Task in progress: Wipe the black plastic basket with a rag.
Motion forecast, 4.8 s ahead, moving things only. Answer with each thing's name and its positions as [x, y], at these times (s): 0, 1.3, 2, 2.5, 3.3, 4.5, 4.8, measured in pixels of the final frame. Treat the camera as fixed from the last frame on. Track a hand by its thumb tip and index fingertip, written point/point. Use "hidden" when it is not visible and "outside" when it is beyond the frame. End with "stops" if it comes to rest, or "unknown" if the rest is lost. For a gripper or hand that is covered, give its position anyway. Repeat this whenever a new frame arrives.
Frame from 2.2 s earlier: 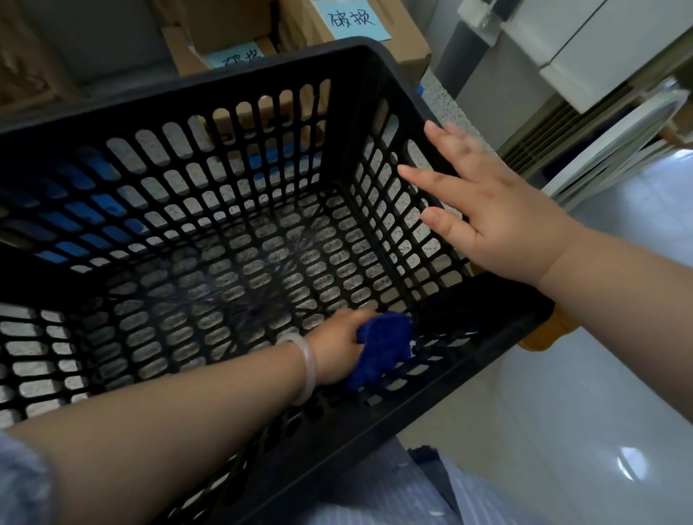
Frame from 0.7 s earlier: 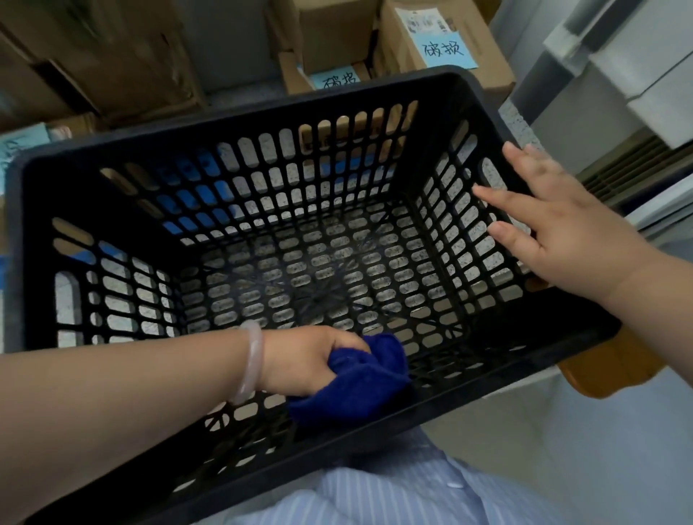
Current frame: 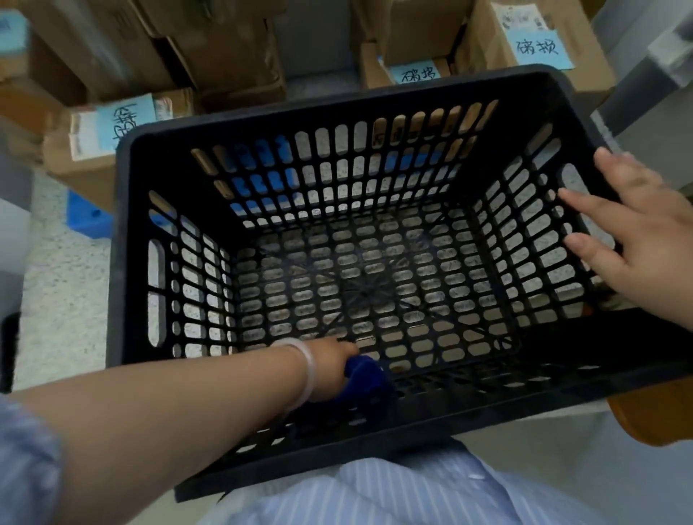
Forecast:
black plastic basket: [363, 271] [381, 283] [395, 261] [362, 217] [346, 258] [369, 284] [372, 293]
dark blue rag: [360, 386] [266, 405] [280, 202] [152, 129] [408, 123] [619, 264] [670, 317]
left hand: [347, 380]/[359, 365] [270, 398]/[282, 364] [201, 166]/[222, 135] [196, 241]/[128, 167] [178, 233]/[118, 178] [194, 226]/[129, 184] [201, 227]/[139, 184]
right hand: [576, 233]/[566, 192] [554, 243]/[545, 193] [273, 204]/[270, 151] [126, 152]/[103, 94] [416, 100]/[410, 55] [645, 278]/[667, 214] outside

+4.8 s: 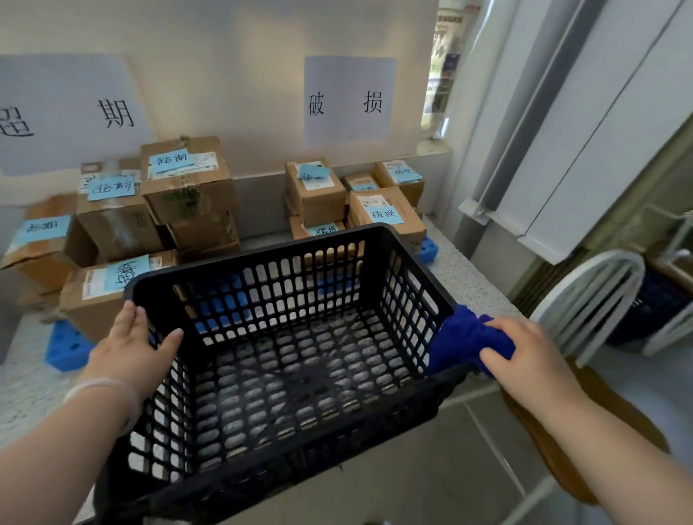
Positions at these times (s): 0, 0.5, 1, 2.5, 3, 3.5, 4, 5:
black plastic basket: [298, 363] [300, 370] [299, 373] [301, 368] [293, 366] [297, 360] [290, 355] [290, 340]
dark blue rag: [466, 341] [363, 404] [157, 479] [122, 503] [138, 452] [129, 435] [152, 414] [176, 299]
left hand: [178, 326]/[138, 305] [160, 379]/[144, 339] [115, 380]/[120, 354] [97, 472]/[100, 476] [116, 432]/[127, 387] [57, 421]/[91, 385] [152, 399]/[126, 344] [166, 283]/[158, 250]
right hand: [484, 354]/[482, 329] [374, 437]/[359, 386] outside/[127, 472] [192, 518]/[188, 412] outside/[186, 420] outside/[206, 446] outside/[199, 442] [168, 497]/[186, 406]

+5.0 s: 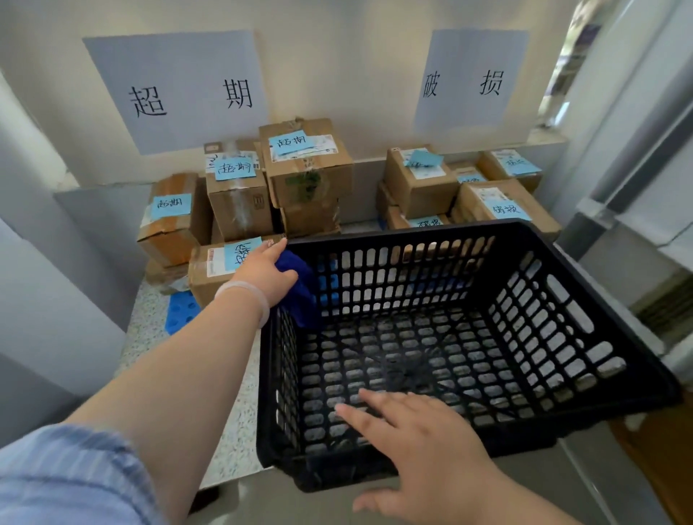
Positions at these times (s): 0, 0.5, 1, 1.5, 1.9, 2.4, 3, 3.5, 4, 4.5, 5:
black plastic basket: [433, 346] [453, 367] [459, 370] [459, 370] [430, 331] [410, 325] [421, 339] [420, 344] [420, 354] [433, 375] [433, 375]
dark blue rag: [298, 287] [306, 365] [299, 395] [339, 322] [312, 247] [282, 259] [446, 254] [497, 255] [535, 311] [436, 338] [406, 331]
left hand: [292, 270]/[282, 236] [292, 361]/[294, 312] [268, 375]/[288, 370] [308, 296]/[310, 279] [299, 282]/[267, 254] [307, 293]/[266, 269] [309, 300]/[268, 276] [310, 298]/[270, 274] [321, 296]/[283, 273] [438, 340]/[418, 302] [375, 287]/[383, 279]
right hand: [345, 510]/[337, 406] [349, 490]/[336, 389] [352, 464]/[345, 382] [330, 321]/[345, 267] [327, 239]/[312, 214] [292, 264]/[274, 233] [478, 229]/[459, 214] [514, 247]/[514, 231] [566, 288]/[532, 279] [448, 313]/[434, 283] [431, 289]/[428, 278]

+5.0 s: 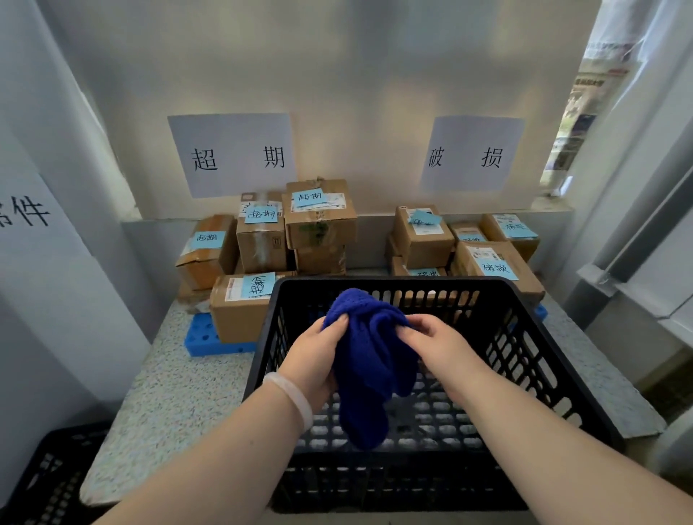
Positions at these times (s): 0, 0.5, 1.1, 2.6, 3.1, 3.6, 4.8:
dark blue rag: [368, 357] [370, 312] [366, 368] [343, 315] [426, 335] [518, 313] [579, 375]
left hand: [346, 317]/[355, 312] [316, 255]/[327, 262] [302, 304]/[291, 273] [317, 267]/[338, 251] [365, 366]/[415, 321] [539, 293]/[506, 278] [605, 306]/[579, 273]
right hand: [391, 323]/[394, 315] [406, 267]/[407, 257] [454, 324]/[458, 327] [364, 328]/[393, 268] [455, 310]/[429, 301] [582, 296]/[539, 292] [601, 315]/[601, 304]

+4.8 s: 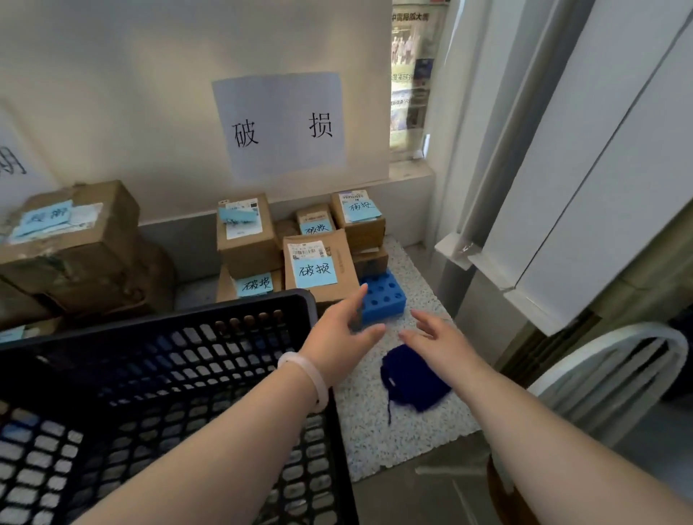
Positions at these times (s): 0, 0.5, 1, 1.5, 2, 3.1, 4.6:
black plastic basket: [162, 433] [189, 451] [184, 464] [142, 524] outside outside outside
left hand: [384, 322]/[366, 278] [155, 393]/[140, 344] outside outside unknown
right hand: [396, 327]/[409, 304] [291, 400]/[331, 336] [282, 424]/[316, 368] [225, 491]/[266, 427] outside outside outside

